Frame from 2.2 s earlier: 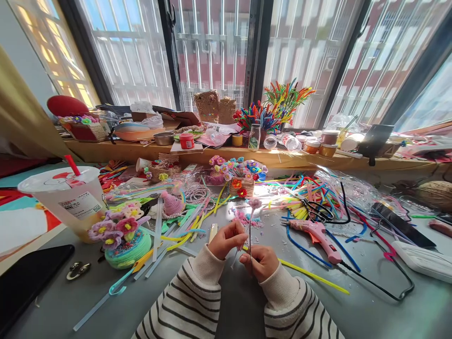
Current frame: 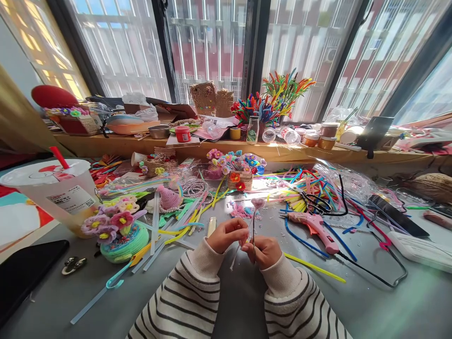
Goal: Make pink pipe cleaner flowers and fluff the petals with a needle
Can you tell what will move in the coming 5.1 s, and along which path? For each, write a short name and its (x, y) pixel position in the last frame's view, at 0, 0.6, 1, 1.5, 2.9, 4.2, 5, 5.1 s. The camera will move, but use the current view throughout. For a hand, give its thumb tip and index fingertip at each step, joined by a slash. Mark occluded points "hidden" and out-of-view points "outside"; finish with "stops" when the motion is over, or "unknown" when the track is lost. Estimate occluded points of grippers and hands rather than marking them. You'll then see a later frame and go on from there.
right hand: (242, 243)/(252, 266) (240, 248)/(251, 266) (242, 248)/(252, 267) (243, 247)/(251, 269) (242, 248)/(246, 269) (240, 247)/(248, 273) (241, 249)/(242, 270) (240, 249)/(241, 268)

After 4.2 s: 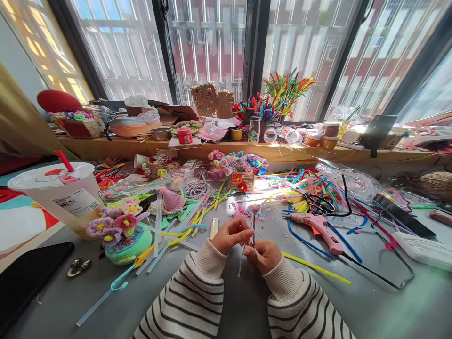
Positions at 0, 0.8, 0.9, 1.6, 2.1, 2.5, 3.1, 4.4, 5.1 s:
left hand: (254, 233)/(245, 235) (248, 226)/(247, 234) (249, 226)/(246, 234) (252, 228)/(248, 239) (249, 227)/(246, 237) (251, 228)/(247, 238) (253, 230)/(248, 239) (248, 225)/(245, 234) (245, 220)/(242, 229)
right hand: (243, 248)/(251, 275) (244, 250)/(245, 271) (243, 250)/(244, 269) (242, 249)/(249, 270) (242, 252)/(249, 272) (242, 249)/(249, 274) (244, 247)/(250, 273) (237, 247)/(250, 272) (233, 241)/(245, 264)

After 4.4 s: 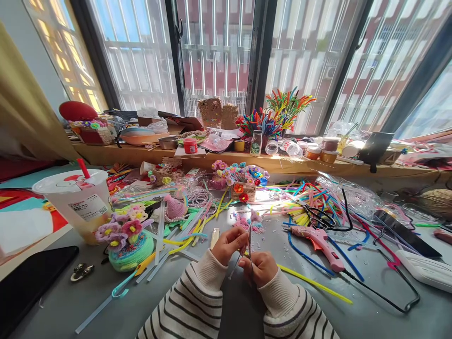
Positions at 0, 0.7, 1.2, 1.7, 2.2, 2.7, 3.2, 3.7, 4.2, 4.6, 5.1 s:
right hand: (238, 258)/(250, 285) (234, 251)/(245, 276) (235, 257)/(244, 279) (236, 255)/(243, 277) (236, 251)/(246, 275) (241, 255)/(243, 278) (244, 254)/(243, 279) (240, 253)/(245, 279) (239, 252)/(243, 283) (234, 258)/(235, 282) (247, 254)/(238, 270)

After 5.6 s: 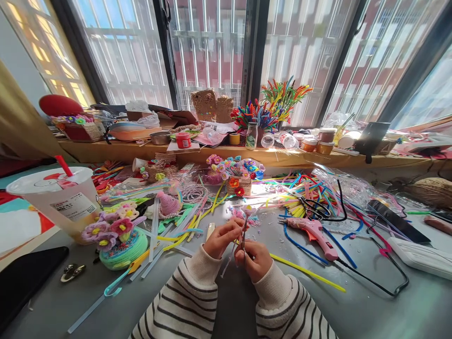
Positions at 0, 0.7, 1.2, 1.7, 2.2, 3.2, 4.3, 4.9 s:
pink pipe cleaner flower: (237, 215) (238, 214) (236, 214) (237, 212) (237, 213) (237, 211) (229, 198) (204, 227)
long thin metal needle: (244, 234) (242, 234) (241, 234) (243, 234) (242, 235) (243, 234) (252, 228) (257, 226)
left hand: (240, 231)/(241, 240) (239, 230)/(239, 241) (239, 229)/(238, 238) (239, 231)/(237, 237) (241, 232)/(237, 240) (241, 233)/(238, 241) (233, 221)/(235, 227) (232, 222)/(232, 220)
right hand: (238, 252)/(238, 267) (235, 251)/(240, 269) (233, 250)/(240, 268) (236, 253)/(237, 268) (233, 251)/(242, 270) (235, 250)/(242, 269) (241, 241)/(241, 265) (245, 235)/(241, 249)

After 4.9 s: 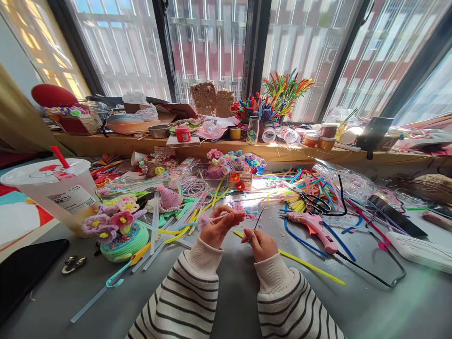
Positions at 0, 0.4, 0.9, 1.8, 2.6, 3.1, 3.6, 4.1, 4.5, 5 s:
pink pipe cleaner flower: (205, 220) (233, 238) (238, 243) (232, 254) (232, 253) (232, 247) (227, 244) (227, 245) (231, 237) (231, 245)
long thin metal needle: (258, 220) (260, 229) (258, 222) (250, 221) (250, 222) (252, 221) (245, 224) stops
left hand: (234, 215)/(233, 214) (236, 215)/(241, 209) (241, 219)/(234, 208) (245, 225)/(240, 223) (246, 226)/(242, 224) (246, 225)/(245, 228) (242, 221)/(237, 226) (243, 223)/(237, 229) (243, 222)/(240, 230) (245, 226)/(241, 231)
right hand: (246, 228)/(242, 242) (246, 229)/(243, 233) (249, 231)/(240, 241) (244, 246)/(242, 259) (242, 243)/(247, 263) (245, 238)/(248, 261) (236, 254)/(243, 265) (236, 250)/(246, 265) (241, 245)/(246, 262) (237, 249)/(241, 258)

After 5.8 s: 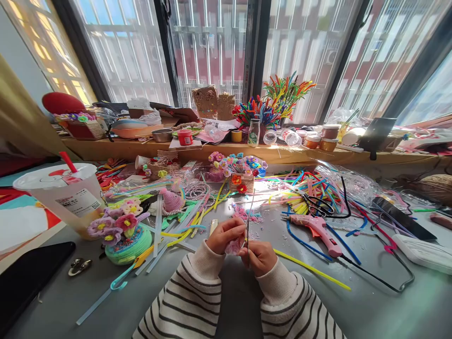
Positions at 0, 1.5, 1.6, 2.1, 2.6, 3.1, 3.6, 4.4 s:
left hand: (245, 228)/(243, 235) (246, 230)/(241, 237) stops
right hand: (240, 247)/(249, 269) (238, 256)/(244, 265) (238, 256)/(245, 265) (241, 254)/(249, 268) (243, 255)/(251, 269) (243, 248)/(252, 274) (237, 252)/(242, 274) (239, 252)/(249, 262)

